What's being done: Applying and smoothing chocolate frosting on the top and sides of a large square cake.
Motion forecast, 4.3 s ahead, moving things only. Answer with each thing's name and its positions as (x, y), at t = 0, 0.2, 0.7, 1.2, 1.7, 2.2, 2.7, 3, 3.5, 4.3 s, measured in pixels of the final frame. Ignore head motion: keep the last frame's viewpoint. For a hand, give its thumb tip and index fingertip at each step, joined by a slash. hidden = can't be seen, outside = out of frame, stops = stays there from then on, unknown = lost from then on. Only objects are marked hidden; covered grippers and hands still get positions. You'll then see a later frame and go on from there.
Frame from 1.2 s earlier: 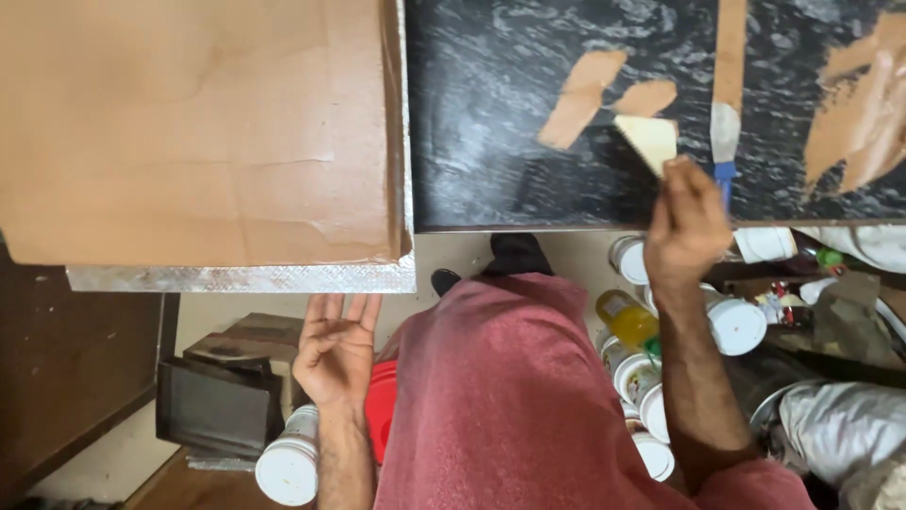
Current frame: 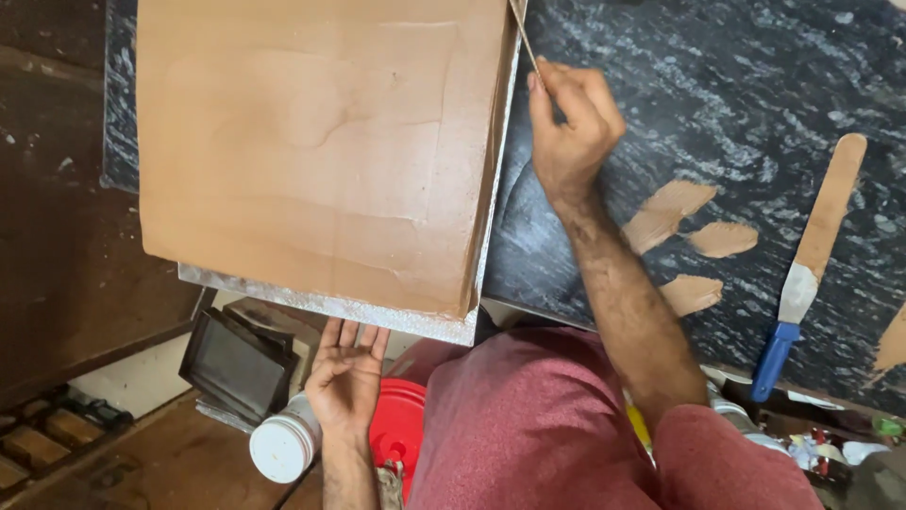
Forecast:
square chocolate-frosted cake on foil board: (323, 142) (314, 149) (315, 172) (316, 184) (316, 182) (343, 170) (329, 177) (321, 177) (313, 189) (328, 168)
white triangular plastic scraper: (525, 40) (507, 97) (484, 249) (481, 314) (552, 232) (583, 94) (529, 83) (557, 205) (518, 297) (533, 79)
left hand: (345, 360)/(339, 309) (344, 363)/(339, 309) (346, 363)/(348, 306) (351, 364)/(353, 309) (415, 360)/(416, 303) (320, 376)/(325, 345) (349, 378)/(358, 339) (339, 379)/(358, 330) (316, 383)/(337, 335) (330, 384)/(349, 332)
right hand: (536, 79)/(544, 63) (527, 149)/(531, 134) (508, 292)/(510, 281) (509, 351)/(509, 341) (572, 271)/(577, 262) (590, 126)/(595, 114) (538, 129)/(542, 116) (585, 248)/(591, 241) (527, 336)/(520, 317) (531, 124)/(541, 113)

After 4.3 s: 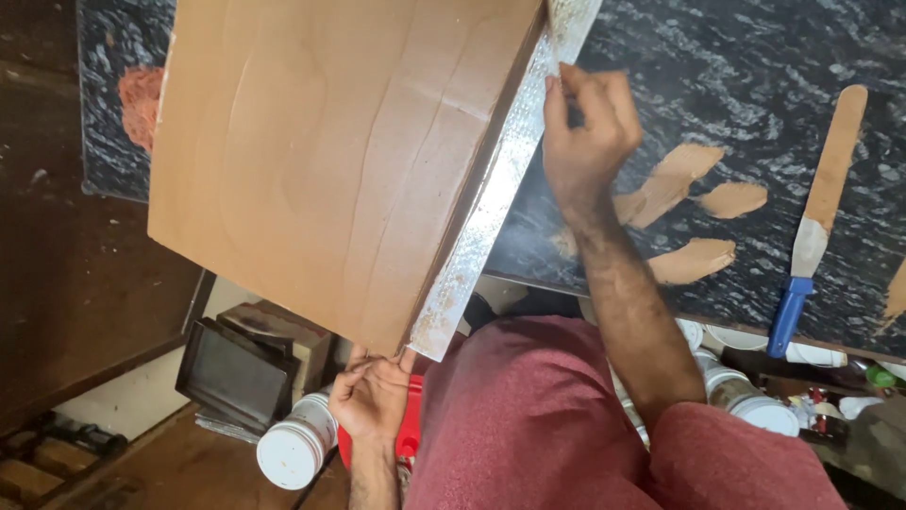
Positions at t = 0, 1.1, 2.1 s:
square chocolate-frosted cake on foil board: (337, 149) (327, 130) (398, 89)
white triangular plastic scraper: (551, 37) (615, 68) (615, 68)
left hand: (356, 369)/(369, 317) (278, 366)/(306, 322) (370, 207)/(393, 189)
right hand: (553, 82)/(563, 69) (671, 100)/(711, 69) (741, 201)/(761, 185)

